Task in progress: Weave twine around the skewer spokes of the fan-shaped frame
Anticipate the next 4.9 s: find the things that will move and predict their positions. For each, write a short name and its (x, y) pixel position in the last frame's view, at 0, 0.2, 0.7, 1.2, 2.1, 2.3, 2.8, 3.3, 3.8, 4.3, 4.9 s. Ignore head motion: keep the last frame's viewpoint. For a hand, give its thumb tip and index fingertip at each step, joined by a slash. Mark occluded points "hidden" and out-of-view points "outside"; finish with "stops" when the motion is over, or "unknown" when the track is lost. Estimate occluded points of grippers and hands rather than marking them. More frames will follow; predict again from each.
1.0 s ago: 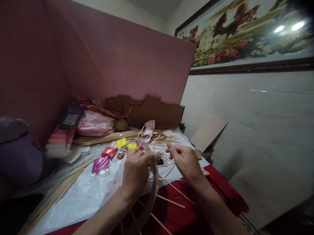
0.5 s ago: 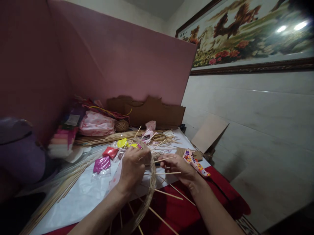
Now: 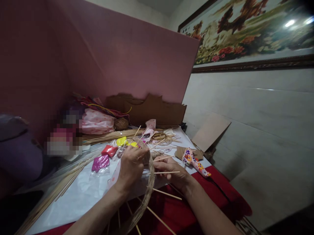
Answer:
fan-shaped frame of skewers and twine: (140, 191) (140, 191) (140, 191) (143, 192) (144, 192) (145, 192) (147, 191) (148, 191) (148, 192) (144, 190) (144, 190)
left hand: (142, 154)/(150, 155) (142, 155)/(150, 156) (143, 155)/(151, 154) (145, 155)/(149, 152) (152, 158)/(150, 156) (152, 157)/(150, 155) (153, 159)/(151, 153) (152, 163)/(154, 164) (150, 162)/(152, 166) (146, 160)/(147, 167) (147, 160)/(149, 166)
right hand: (154, 165)/(154, 168) (153, 164)/(154, 168) (155, 164)/(155, 166) (157, 161)/(157, 163) (158, 161)/(159, 163) (158, 161)/(159, 163) (159, 160)/(160, 162) (159, 159)/(160, 162) (159, 161)/(160, 162) (160, 169)/(158, 173) (160, 171)/(159, 171)

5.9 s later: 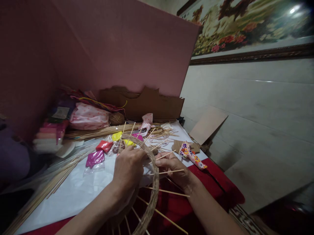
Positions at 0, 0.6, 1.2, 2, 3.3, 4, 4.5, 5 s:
left hand: (141, 156)/(145, 161) (139, 155)/(141, 160) (139, 156)/(141, 161) (139, 156)/(141, 161) (152, 157)/(145, 162) (147, 155)/(144, 162) (143, 154)/(145, 157) (147, 158)/(153, 157)
right hand: (155, 163)/(155, 164) (173, 153)/(174, 156) (156, 161)/(155, 163) (157, 160)/(155, 164) (160, 159)/(159, 164) stops

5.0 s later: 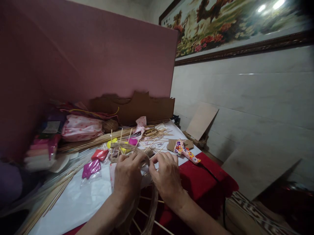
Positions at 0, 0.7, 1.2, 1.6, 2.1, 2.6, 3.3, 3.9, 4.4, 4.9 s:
floral-patterned hot glue gun: (186, 152) (186, 152) (186, 152) (183, 151) (185, 149) (194, 149) (167, 157) stops
right hand: (153, 161)/(152, 164) (153, 161)/(152, 164) (158, 157)/(160, 162) (183, 154)/(184, 148) (186, 152)/(185, 146) (194, 151)/(187, 162) (166, 155)/(176, 179) (164, 156)/(175, 173) (164, 157)/(174, 173) (165, 156)/(176, 172)

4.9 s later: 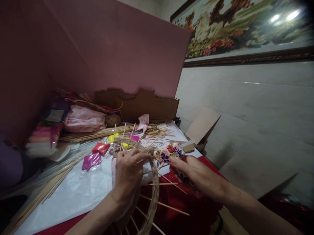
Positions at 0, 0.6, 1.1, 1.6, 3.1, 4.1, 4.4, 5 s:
floral-patterned hot glue gun: (171, 155) (172, 155) (169, 156) (172, 156) (171, 157) (172, 158) (182, 153) (188, 153)
right hand: (170, 155)/(180, 173) (172, 155)/(181, 172) (169, 158)/(178, 175) (172, 158)/(180, 174) (170, 160)/(172, 175) (171, 161)/(172, 175) (179, 156)/(183, 176) (194, 155)/(190, 152)

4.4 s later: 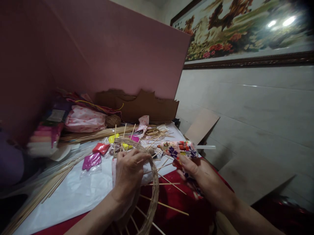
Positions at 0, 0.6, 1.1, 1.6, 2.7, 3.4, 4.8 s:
floral-patterned hot glue gun: (183, 153) (188, 154) (191, 157) stops
right hand: (179, 156)/(183, 176) (193, 156)/(189, 153) (160, 163)/(159, 167) (156, 160)/(154, 162) (158, 158)/(157, 162) (156, 158)/(155, 163) (159, 157)/(157, 162)

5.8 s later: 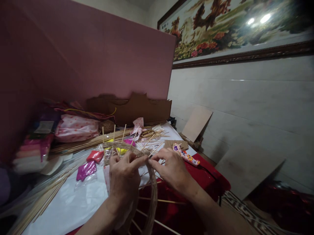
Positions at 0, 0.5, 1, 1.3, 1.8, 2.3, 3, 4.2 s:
fan-shaped frame of skewers and twine: (139, 191) (138, 188) (136, 182) (136, 180) (138, 179) stops
left hand: (138, 159)/(148, 158) (136, 160)/(147, 156) (135, 158)/(142, 153) (135, 158)/(142, 154) (135, 156)/(142, 152) (137, 158)/(145, 153) stops
right hand: (150, 161)/(150, 165) (154, 157)/(150, 159) (147, 154)/(145, 158) (148, 151)/(145, 153) (147, 154)/(145, 157) (144, 158)/(146, 159) (144, 158)/(147, 159) (146, 155)/(148, 156)

